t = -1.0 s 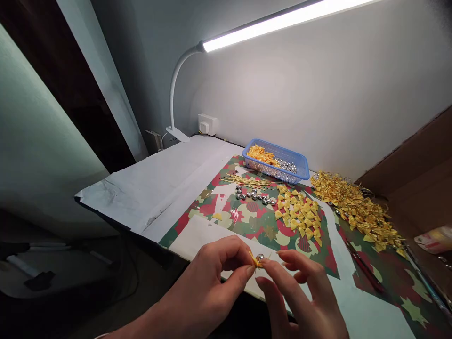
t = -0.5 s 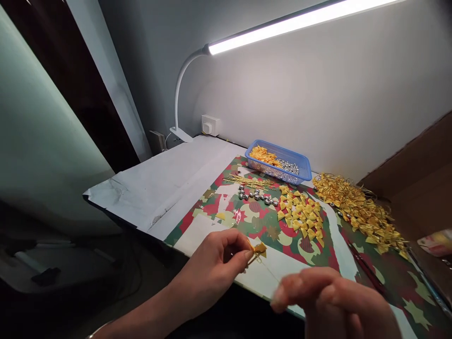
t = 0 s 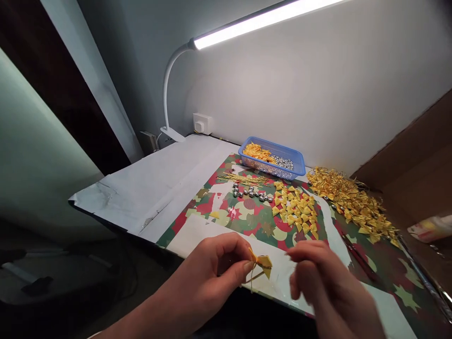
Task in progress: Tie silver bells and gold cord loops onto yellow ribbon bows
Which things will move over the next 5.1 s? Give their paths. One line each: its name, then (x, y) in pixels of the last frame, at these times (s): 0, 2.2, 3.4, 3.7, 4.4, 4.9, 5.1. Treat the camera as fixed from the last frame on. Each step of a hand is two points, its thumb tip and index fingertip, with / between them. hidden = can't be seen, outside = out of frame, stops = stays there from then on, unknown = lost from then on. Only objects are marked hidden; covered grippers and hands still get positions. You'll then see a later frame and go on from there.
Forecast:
yellow ribbon bow with silver bell and gold loop: (261, 263) (253, 254) (250, 242) (251, 247) (253, 241) (251, 243) (250, 245)
sewing needle with yellow thread: (287, 253) hidden hidden hidden hidden (258, 238) (254, 245)
left hand: (259, 264)/(253, 275) (261, 264)/(255, 276) (257, 250)/(247, 262) (258, 244)/(247, 258) (263, 251)/(252, 263) (257, 244)/(244, 256) (255, 239)/(247, 254)
right hand: (303, 270)/(292, 273) (260, 263)/(249, 273) (258, 255)/(247, 261) (262, 257)/(251, 264) (255, 244)/(247, 247) (260, 242)/(256, 247) (257, 248)/(253, 253)

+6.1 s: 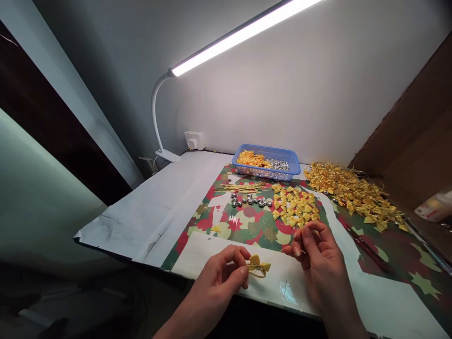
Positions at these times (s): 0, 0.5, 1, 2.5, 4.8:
yellow ribbon bow with silver bell and gold loop: (257, 266) (257, 266) (257, 260) (296, 278) (278, 261)
sewing needle with yellow thread: (299, 248) (303, 249) (305, 247) (357, 257) (347, 260)
left hand: (254, 265)/(241, 280) (258, 262)/(251, 265) (262, 256)/(256, 257) (301, 282)/(300, 270) (280, 267)/(283, 261)
right hand: (304, 225)/(304, 232) (307, 226)/(307, 232) (309, 228)/(308, 233) (361, 251)/(354, 252) unknown

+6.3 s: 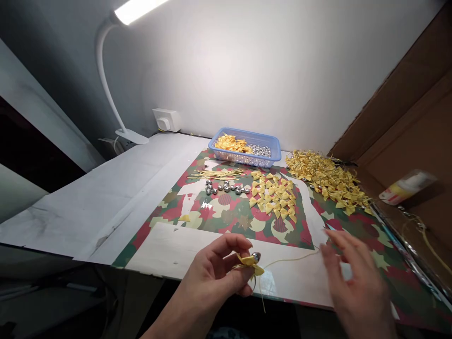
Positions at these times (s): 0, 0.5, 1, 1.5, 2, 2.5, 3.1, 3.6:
yellow ribbon bow with silver bell and gold loop: (251, 263) (250, 255) (243, 258) (247, 252) (248, 254) (258, 249) (250, 252) (249, 249)
red-handled thread snips: (335, 239) (347, 247) stops
left hand: (260, 260)/(252, 252) (242, 257)/(242, 261) (224, 258)/(230, 266) (239, 248)/(249, 259) (235, 255)/(237, 264) (226, 247)/(231, 248) (256, 259)/(260, 270) (249, 254)/(259, 267)
right hand: (318, 248)/(317, 238) (256, 256)/(257, 265) (257, 268)/(247, 275) (263, 264)/(258, 270) (259, 266)/(252, 269) (268, 260)/(260, 265) (266, 264)/(257, 267) (263, 261)/(253, 258)

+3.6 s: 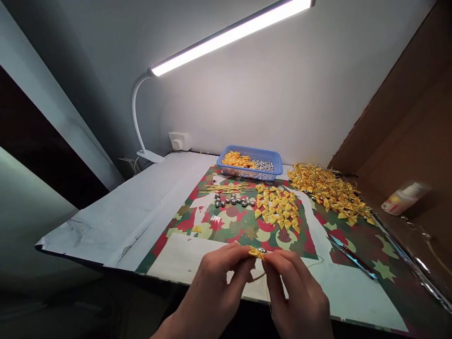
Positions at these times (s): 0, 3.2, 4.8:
sewing needle with yellow thread: (319, 256) (315, 252) (254, 255)
left hand: (258, 257)/(267, 269) (242, 290)/(250, 299) (233, 265)/(241, 283)
right hand: (270, 264)/(262, 261) (306, 240)/(308, 233) (258, 268)/(255, 282)

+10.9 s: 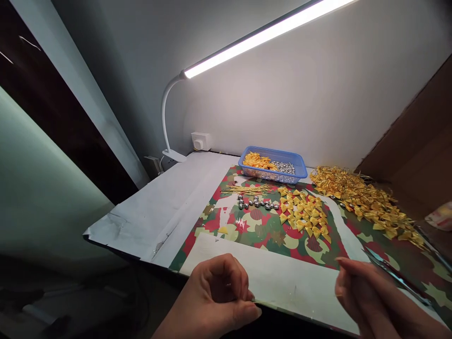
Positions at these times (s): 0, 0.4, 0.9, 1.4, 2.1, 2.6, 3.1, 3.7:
sewing needle with yellow thread: hidden hidden (339, 241) (329, 233) (307, 264) hidden hidden (288, 274)
yellow ribbon bow: (325, 233) (325, 233) (325, 233) (323, 234) (293, 268) (298, 279) (285, 271) (284, 269)
left hand: (258, 312)/(234, 304) (263, 314)/(238, 307) (277, 258)/(266, 264) (263, 252)/(259, 259) (291, 268)/(291, 263) (302, 286)/(299, 290) (285, 277)/(278, 270) (285, 277)/(276, 266)

